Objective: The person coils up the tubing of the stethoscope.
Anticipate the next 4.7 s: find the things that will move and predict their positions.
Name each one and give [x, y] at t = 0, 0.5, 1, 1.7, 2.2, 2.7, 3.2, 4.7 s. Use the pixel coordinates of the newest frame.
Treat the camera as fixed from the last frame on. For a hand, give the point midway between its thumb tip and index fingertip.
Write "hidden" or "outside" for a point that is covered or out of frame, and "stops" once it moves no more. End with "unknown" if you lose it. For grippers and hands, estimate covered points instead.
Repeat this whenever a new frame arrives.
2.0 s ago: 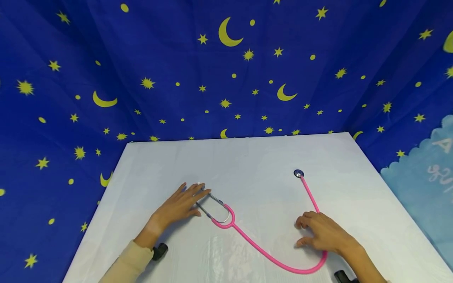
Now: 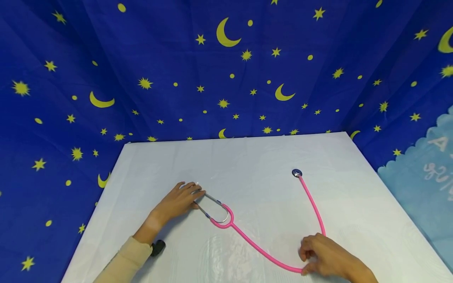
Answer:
pink stethoscope: [257, 247] [257, 246] [257, 245] [257, 229] [255, 231] [260, 219] [256, 199] [270, 220]
left hand: [199, 201] [197, 198] [194, 201] [194, 197] [207, 201] [215, 198] [206, 186] [241, 203]
right hand: [301, 268] [302, 269] [302, 266] [301, 237] [296, 210] [289, 204] [294, 209] [254, 194]

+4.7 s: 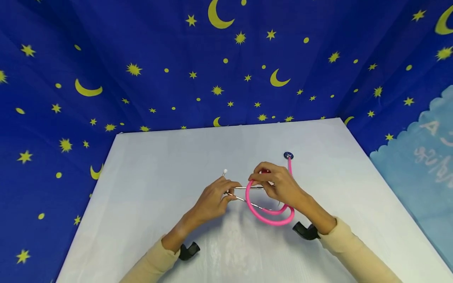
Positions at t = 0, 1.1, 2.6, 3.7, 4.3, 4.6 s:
pink stethoscope: [266, 208] [268, 200] [261, 193] [249, 170] [239, 163] [238, 163]
left hand: [237, 192] [247, 189] [242, 188] [236, 172] [222, 164] [224, 163]
right hand: [250, 183] [259, 176] [274, 176] [257, 193] [263, 213] [271, 211]

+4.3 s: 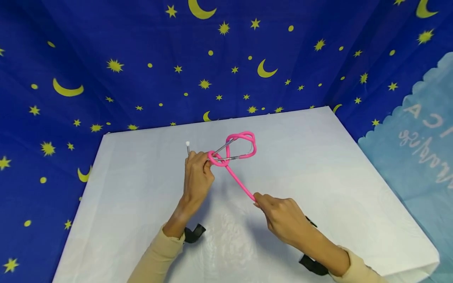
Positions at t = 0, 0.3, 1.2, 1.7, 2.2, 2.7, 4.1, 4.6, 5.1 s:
pink stethoscope: [228, 157] [226, 157] [247, 186] [247, 184] [228, 156] [215, 150] [244, 180] [235, 164] [239, 167]
left hand: [211, 159] [213, 158] [229, 185] [232, 180] [215, 162] [200, 154] [227, 180] [221, 169] [224, 171]
right hand: [253, 205] [261, 203] [259, 161] [240, 154] [230, 172] [234, 188] [243, 173] [240, 184] [247, 192]

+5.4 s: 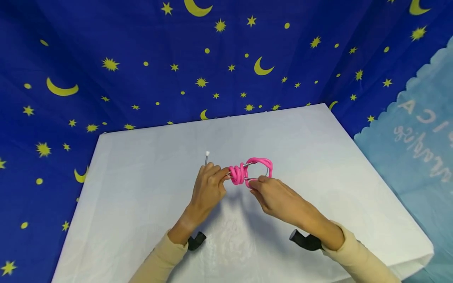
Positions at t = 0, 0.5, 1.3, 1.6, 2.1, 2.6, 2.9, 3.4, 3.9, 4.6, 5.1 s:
right hand: [249, 192] [251, 181] [251, 172] [255, 162] [254, 161] [255, 161] [257, 162] [255, 162] [254, 161] [253, 160] [257, 156]

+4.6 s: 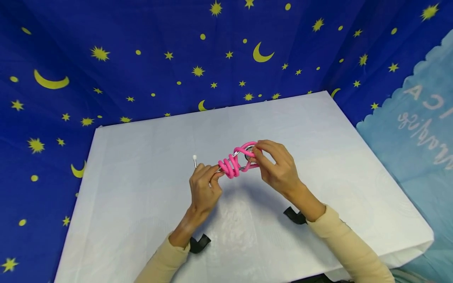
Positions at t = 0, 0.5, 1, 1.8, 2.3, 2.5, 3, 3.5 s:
pink stethoscope: [236, 163] [239, 161] [243, 164] [237, 166] [237, 165] [239, 167] [232, 165] [222, 175]
left hand: [220, 167] [222, 166] [226, 170] [221, 171] [219, 171] [221, 174] [215, 168] [208, 174]

